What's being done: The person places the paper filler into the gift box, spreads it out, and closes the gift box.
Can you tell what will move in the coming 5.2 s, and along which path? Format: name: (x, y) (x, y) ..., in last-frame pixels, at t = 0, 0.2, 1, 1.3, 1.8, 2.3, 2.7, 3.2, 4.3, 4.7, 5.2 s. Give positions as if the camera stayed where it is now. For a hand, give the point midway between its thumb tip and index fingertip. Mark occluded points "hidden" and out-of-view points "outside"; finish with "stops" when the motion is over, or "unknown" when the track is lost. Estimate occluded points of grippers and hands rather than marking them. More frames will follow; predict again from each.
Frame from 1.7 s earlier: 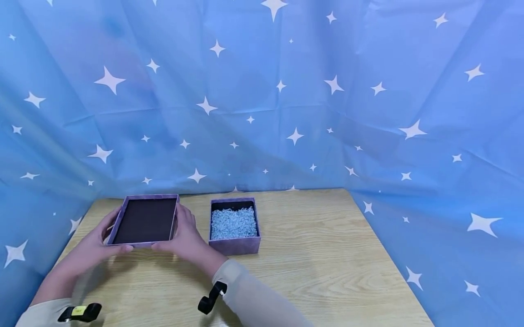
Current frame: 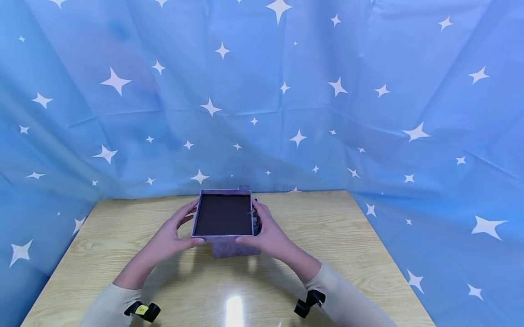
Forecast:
purple gift box lid with ribbon bow: (224, 214) (232, 215) (239, 217) (237, 217) (238, 218) (240, 216) (243, 211) (241, 214) stops
left hand: (207, 219) (216, 221) (223, 223) (220, 222) (220, 218) (220, 217) (222, 218) (221, 210) (225, 221) (225, 217) unknown
right hand: (249, 217) (257, 219) (265, 222) (264, 225) (269, 219) (271, 214) (271, 215) (270, 208) (266, 219) (264, 216) (261, 219)

